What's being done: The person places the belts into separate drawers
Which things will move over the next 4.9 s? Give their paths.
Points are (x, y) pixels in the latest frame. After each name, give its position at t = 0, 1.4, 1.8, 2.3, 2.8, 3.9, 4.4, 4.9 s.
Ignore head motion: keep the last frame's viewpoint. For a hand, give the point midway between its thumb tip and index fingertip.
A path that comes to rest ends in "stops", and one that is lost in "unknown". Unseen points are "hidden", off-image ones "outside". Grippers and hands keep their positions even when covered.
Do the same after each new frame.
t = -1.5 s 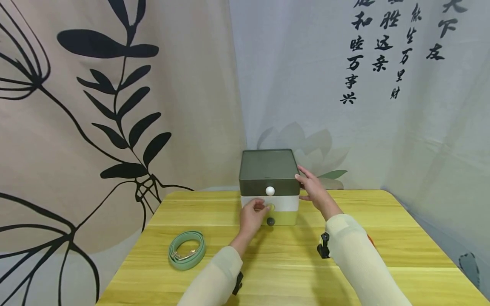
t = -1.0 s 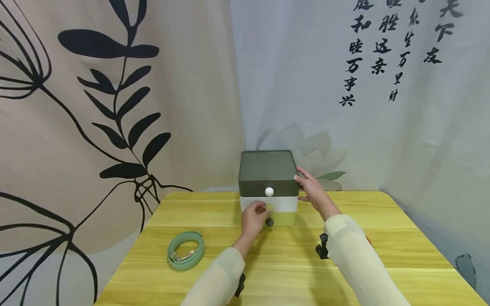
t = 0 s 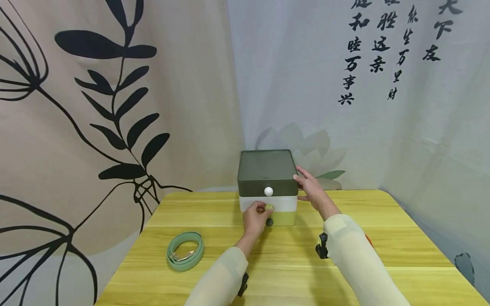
white drawer with yellow knob: (269, 204) (269, 210) (270, 212) (270, 214) stops
left hand: (265, 208) (265, 218) (266, 223) (267, 228) (267, 232) (260, 234) (247, 229) (227, 219)

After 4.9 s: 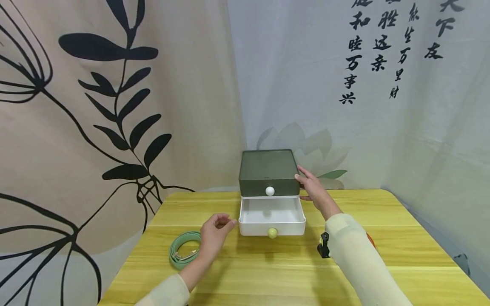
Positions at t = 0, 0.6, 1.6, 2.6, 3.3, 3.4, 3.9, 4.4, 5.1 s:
coiled green belt: (186, 250) (186, 250) (186, 250) (189, 251) (189, 251) (189, 252) (189, 250) (191, 246) (200, 230)
left hand: (229, 219) (206, 215) (174, 237) (174, 252) (176, 259) (176, 259) (177, 259) (178, 255) (186, 238)

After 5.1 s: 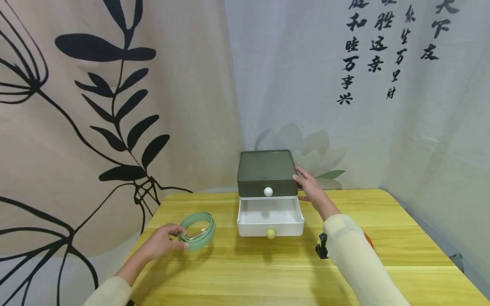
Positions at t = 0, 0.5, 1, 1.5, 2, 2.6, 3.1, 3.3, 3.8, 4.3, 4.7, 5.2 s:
coiled green belt: (197, 231) (211, 220) (231, 214) (250, 214) (258, 214) (264, 213) (266, 215) (266, 215) (268, 212) stops
left hand: (184, 239) (196, 228) (216, 222) (235, 219) (244, 218) (250, 217) (252, 217) (253, 216) (257, 214) (255, 209) stops

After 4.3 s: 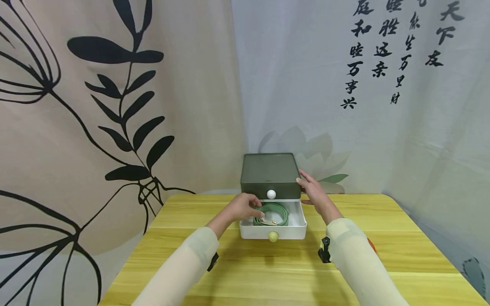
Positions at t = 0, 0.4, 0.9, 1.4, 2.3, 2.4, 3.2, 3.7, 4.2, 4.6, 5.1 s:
white drawer with yellow knob: (274, 227) (274, 227) (274, 227) (274, 227) (274, 227) (274, 227) (275, 226) (275, 224) (275, 219) (273, 214) (273, 210)
left hand: (258, 211) (260, 209) (259, 211) (261, 217) (262, 234) (263, 235) (268, 238) (269, 236) (269, 228) (267, 221) (266, 215)

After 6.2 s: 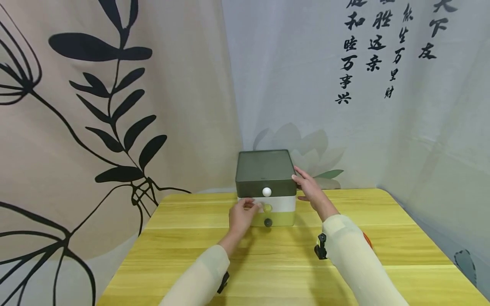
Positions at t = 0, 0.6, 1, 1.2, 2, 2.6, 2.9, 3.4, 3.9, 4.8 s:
left hand: (253, 203) (236, 182) (237, 173) stops
right hand: (289, 171) (290, 170) (291, 172) (295, 177) (277, 219) (266, 222) (264, 221) (264, 222) (265, 225) (265, 233)

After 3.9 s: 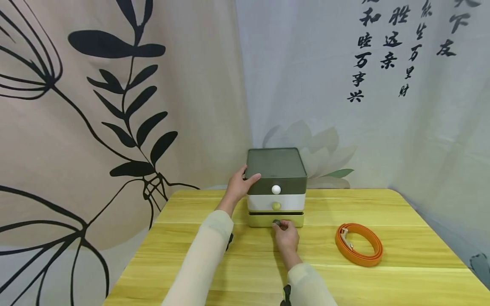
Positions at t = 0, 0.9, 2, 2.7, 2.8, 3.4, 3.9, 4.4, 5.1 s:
yellow-green drawer with dark knob: (276, 219) (276, 225) (277, 229) (277, 232) stops
right hand: (273, 223) (273, 231) (273, 240) (273, 246) (274, 247) (274, 251) (278, 256) (289, 260) (309, 253)

